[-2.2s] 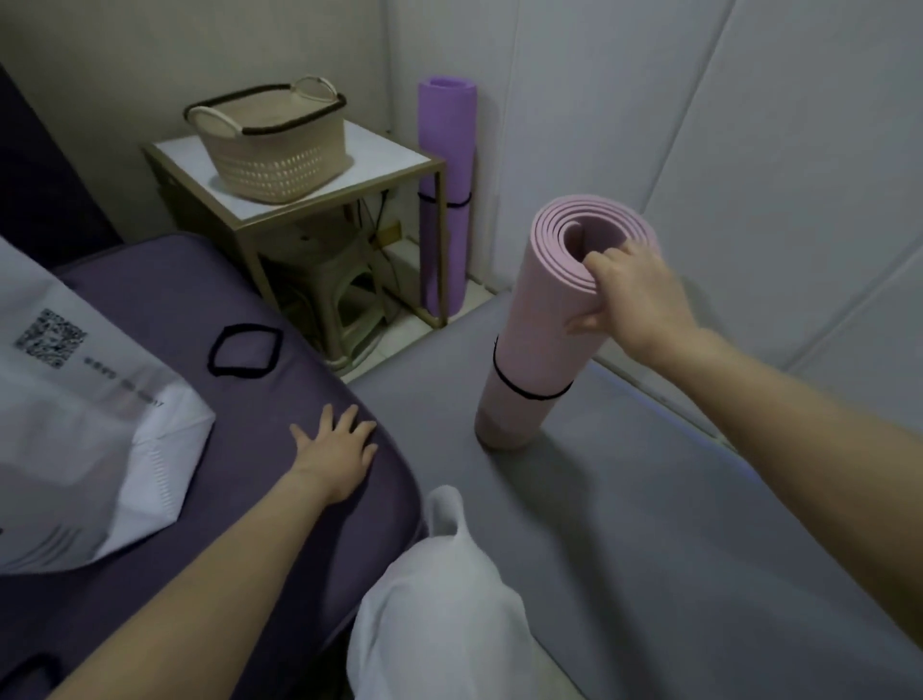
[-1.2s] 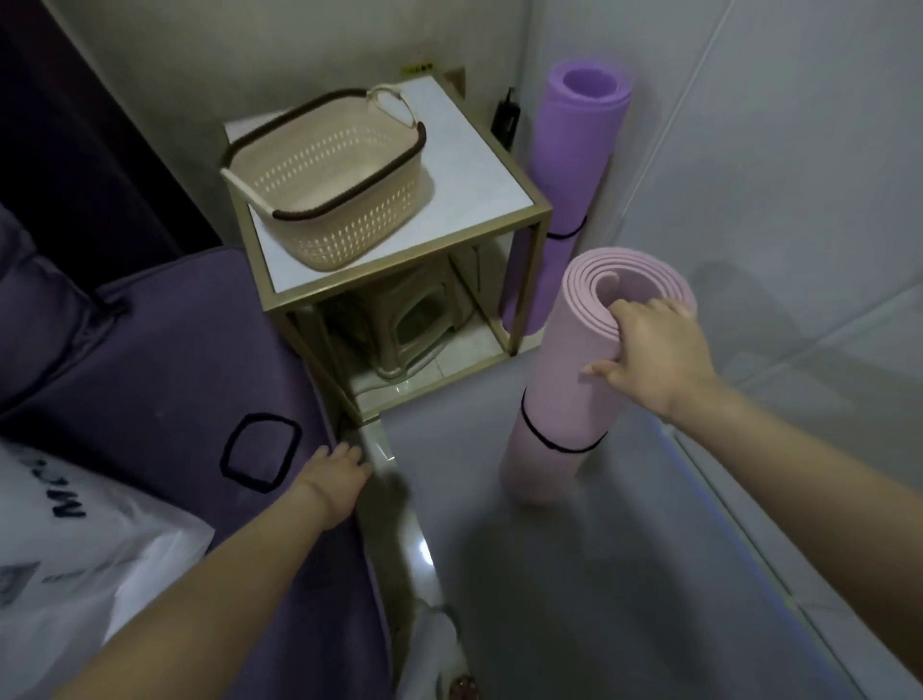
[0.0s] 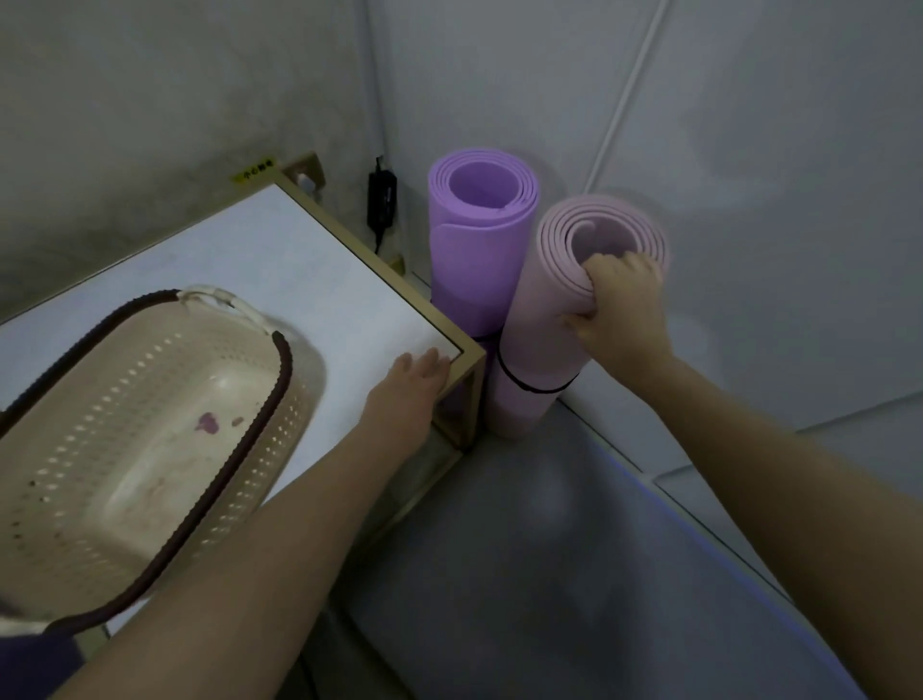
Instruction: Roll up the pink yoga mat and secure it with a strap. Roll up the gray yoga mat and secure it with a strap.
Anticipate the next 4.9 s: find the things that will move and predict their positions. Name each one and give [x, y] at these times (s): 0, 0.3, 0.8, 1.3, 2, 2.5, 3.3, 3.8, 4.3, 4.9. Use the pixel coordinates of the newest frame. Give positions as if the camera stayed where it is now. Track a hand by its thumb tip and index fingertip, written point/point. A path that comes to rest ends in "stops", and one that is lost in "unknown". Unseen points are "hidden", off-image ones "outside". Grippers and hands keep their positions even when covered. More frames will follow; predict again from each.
rolled pink yoga mat: [560, 318] [564, 329] [568, 330] [534, 274] [449, 229] [437, 238] [443, 268] stops
rolled purple yoga mat: [476, 253] [476, 253] [476, 253] [449, 273] [378, 200] [370, 153] [375, 305] stops
gray yoga mat: [577, 577] [577, 577] [577, 577] [577, 577] [577, 577] [577, 577] [577, 577] [577, 577] [577, 577] [558, 634]
left hand: [426, 398]/[447, 343] [427, 399]/[447, 345] [444, 363]/[444, 353] [439, 208]/[437, 164] [357, 152]/[366, 122] [370, 160]/[374, 97] [357, 497]/[365, 429] [426, 566]/[435, 524] [427, 566]/[411, 522] [486, 598]/[458, 552]
right hand: [565, 329]/[594, 295] [564, 334]/[599, 297] [578, 336]/[602, 291] [530, 214]/[543, 180] [474, 173]/[453, 145] [481, 187]/[469, 165] [455, 437]/[423, 393] [555, 512]/[533, 477] [520, 569]/[507, 537] [525, 545]/[513, 512]

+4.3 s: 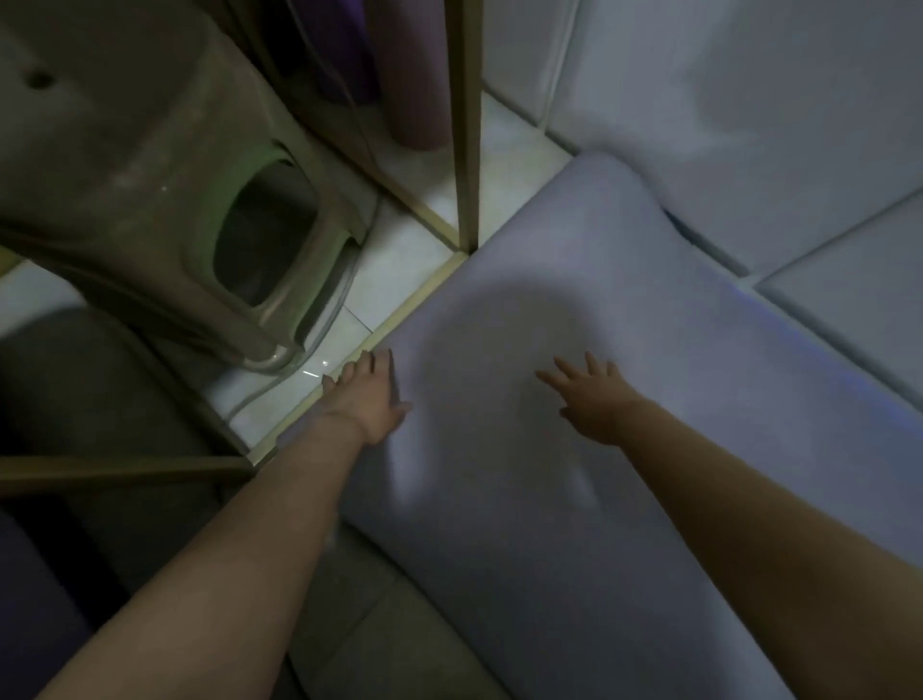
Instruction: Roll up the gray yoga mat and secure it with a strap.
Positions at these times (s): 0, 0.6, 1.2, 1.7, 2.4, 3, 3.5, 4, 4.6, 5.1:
gray yoga mat: [591, 462] [622, 474] [819, 612] outside hidden outside hidden outside outside outside
left hand: [411, 401]/[382, 342] [508, 430]/[458, 373] [763, 569]/[830, 500] unknown
right hand: [560, 404]/[537, 362] [572, 357]/[551, 301] [850, 416]/[774, 360] unknown

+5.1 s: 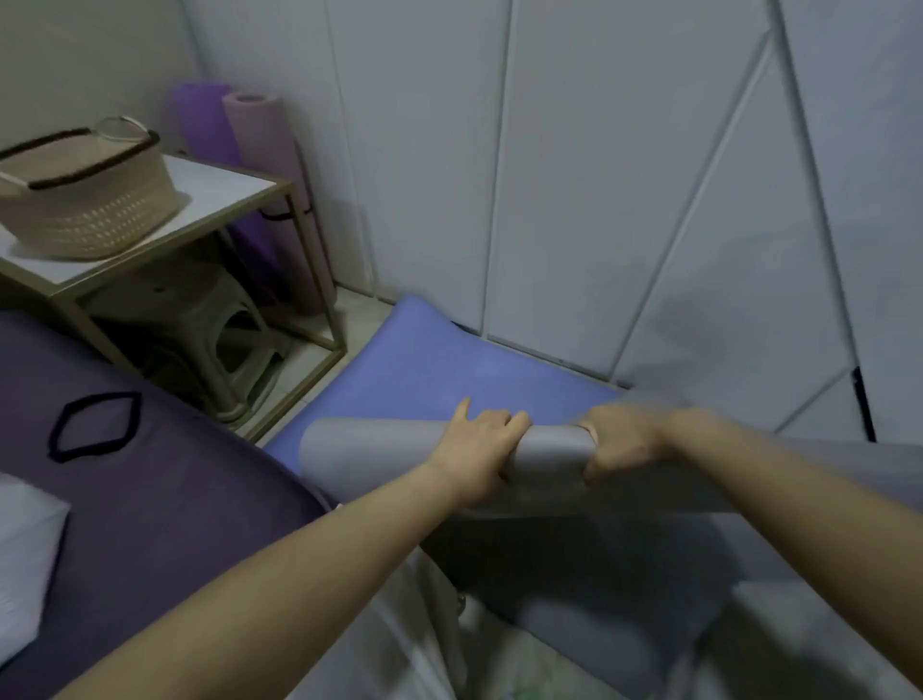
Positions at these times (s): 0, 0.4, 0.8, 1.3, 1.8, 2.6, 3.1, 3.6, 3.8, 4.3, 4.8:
gray yoga mat: [562, 483] [594, 484] [621, 483] [626, 482] [611, 496] [624, 552] [646, 553] [652, 554] [656, 568] [695, 533] [633, 566]
left hand: [504, 471]/[517, 427] [514, 498]/[532, 465] [567, 487]/[582, 443] [587, 506]/[593, 454] [572, 525]/[577, 463] [562, 581]/[582, 515] [585, 578]/[601, 526] [598, 593]/[618, 514] [603, 598]/[614, 540] [661, 498]/[681, 483] [551, 584]/[576, 543]
right hand: [580, 484]/[566, 455] [588, 500]/[576, 446] [628, 496]/[617, 449] [639, 502]/[630, 455] [616, 521]/[611, 475] [619, 597]/[612, 536] [649, 599]/[650, 524] [659, 596]/[656, 532] [665, 624]/[664, 568] [682, 571]/[719, 531] [626, 626]/[632, 542]

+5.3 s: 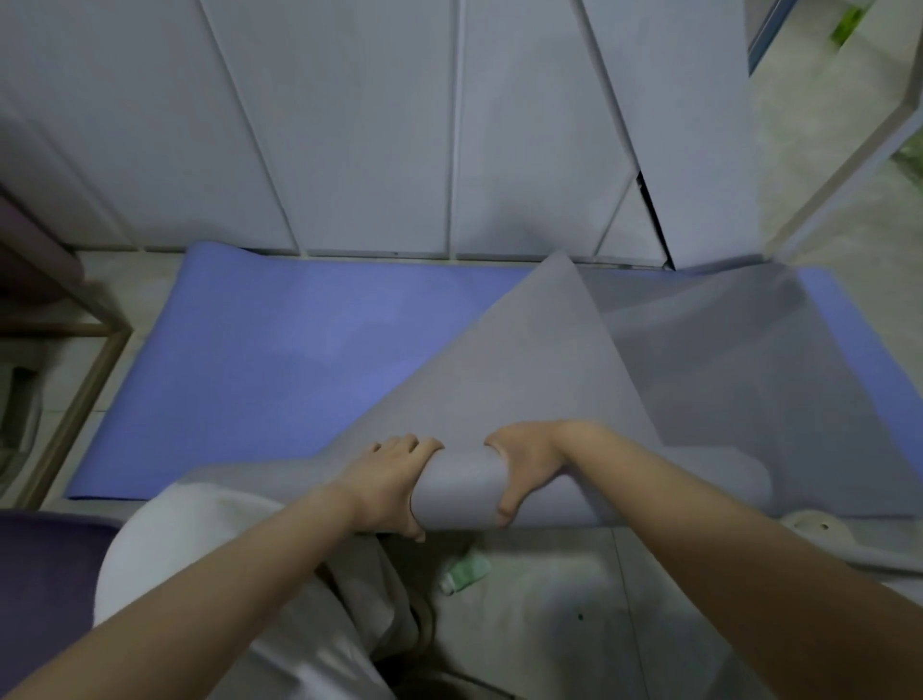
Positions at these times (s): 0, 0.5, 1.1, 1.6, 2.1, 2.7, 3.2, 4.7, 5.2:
gray yoga mat: [483, 469] [499, 456] [499, 468] [511, 443] [519, 446] [539, 449] [547, 459] [613, 445] [626, 425]
left hand: [426, 535]/[443, 451] [425, 516]/[440, 471] [473, 526]/[480, 433] [467, 497]/[483, 434] [488, 503]/[484, 421] [491, 509]/[508, 448] [509, 515]/[512, 435] [520, 501]/[537, 438] [518, 504]/[509, 420]
right hand: [494, 522]/[489, 474] [516, 507]/[481, 441] [522, 515]/[499, 453] [550, 545]/[509, 432] [535, 494]/[522, 419] [568, 493]/[537, 427] [569, 509]/[561, 448] [572, 501]/[568, 466] [576, 480]/[559, 400]

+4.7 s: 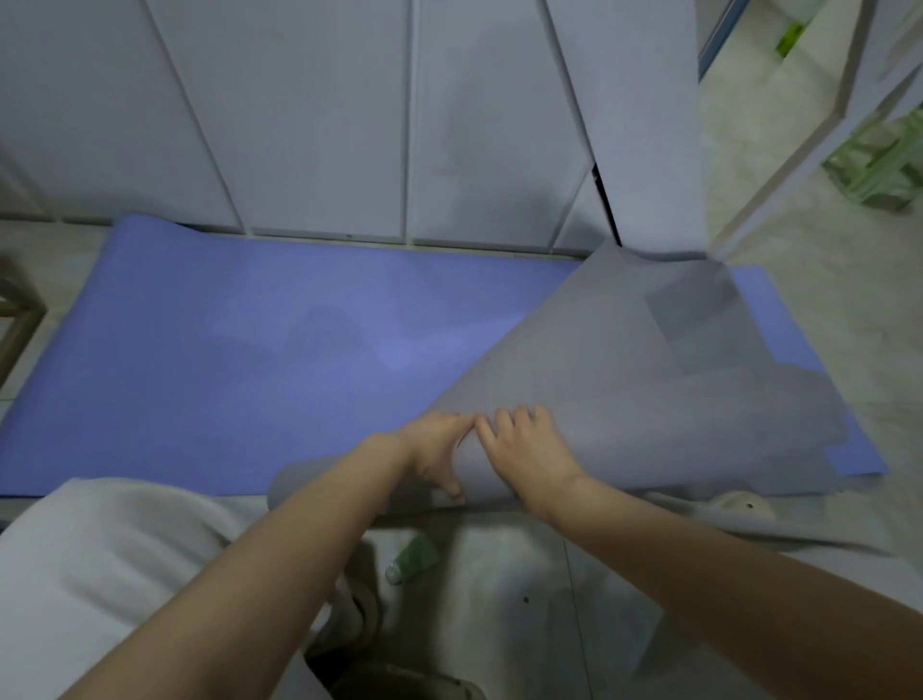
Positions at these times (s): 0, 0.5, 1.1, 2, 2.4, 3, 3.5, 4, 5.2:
gray yoga mat: [555, 433] [568, 413] [483, 395] [485, 442] [482, 478] [499, 479] [502, 464] [513, 447] [512, 436]
left hand: [464, 490]/[483, 427] [462, 493]/[456, 409] [420, 396]/[446, 356] [395, 504]/[424, 450] [423, 575]/[435, 460] [437, 530]/[468, 461] [460, 527]/[462, 439] [456, 508]/[478, 439] [462, 469]/[481, 406]
right hand: [515, 488]/[512, 455] [518, 468]/[505, 389] [498, 453]/[498, 385] [513, 553]/[486, 447] [504, 531]/[495, 457] [518, 531]/[487, 451] [509, 515]/[495, 442] [535, 492]/[503, 415] [538, 530]/[525, 434]

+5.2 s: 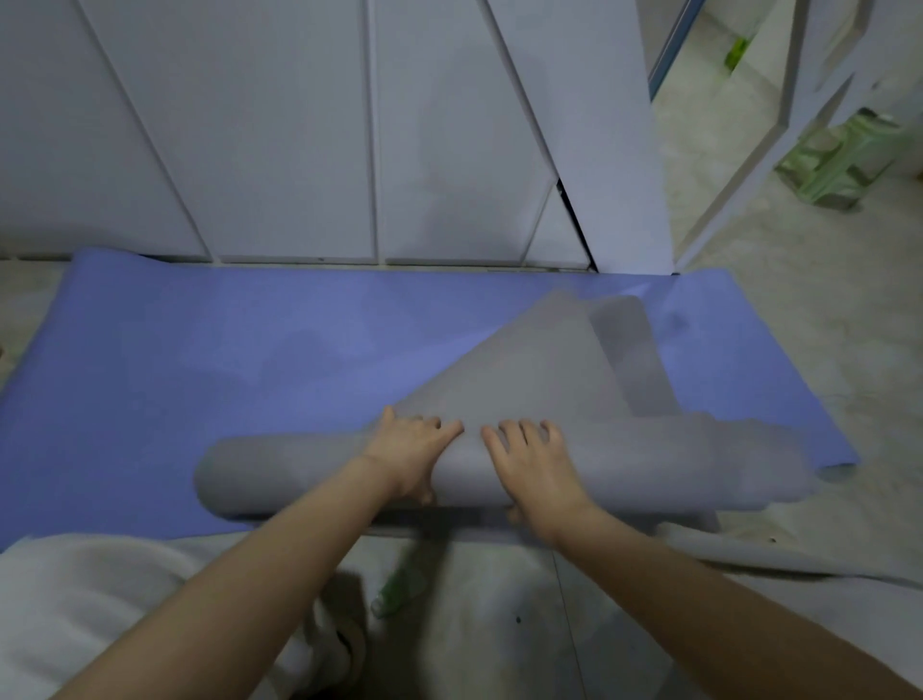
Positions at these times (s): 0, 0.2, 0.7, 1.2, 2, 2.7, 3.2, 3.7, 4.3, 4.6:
gray yoga mat: [490, 455] [467, 438] [440, 481] [454, 497] [465, 486] [456, 490] [470, 446] [455, 310] [450, 433] [443, 448]
left hand: [441, 493]/[457, 426] [434, 467]/[441, 407] [394, 532]/[420, 436] [415, 553]/[437, 481] [447, 534]/[465, 467] [444, 540]/[465, 475] [450, 524]/[466, 454] [402, 422]/[405, 346] [433, 528]/[466, 457] [439, 546]/[468, 467]
right hand: [521, 550]/[503, 452] [505, 537]/[494, 442] [472, 530]/[463, 454] [491, 560]/[476, 458] [501, 481]/[513, 439] [530, 411]/[564, 409] [532, 326]/[537, 328] [464, 133]/[463, 133] [584, 358]/[601, 357] [563, 415]/[606, 398]

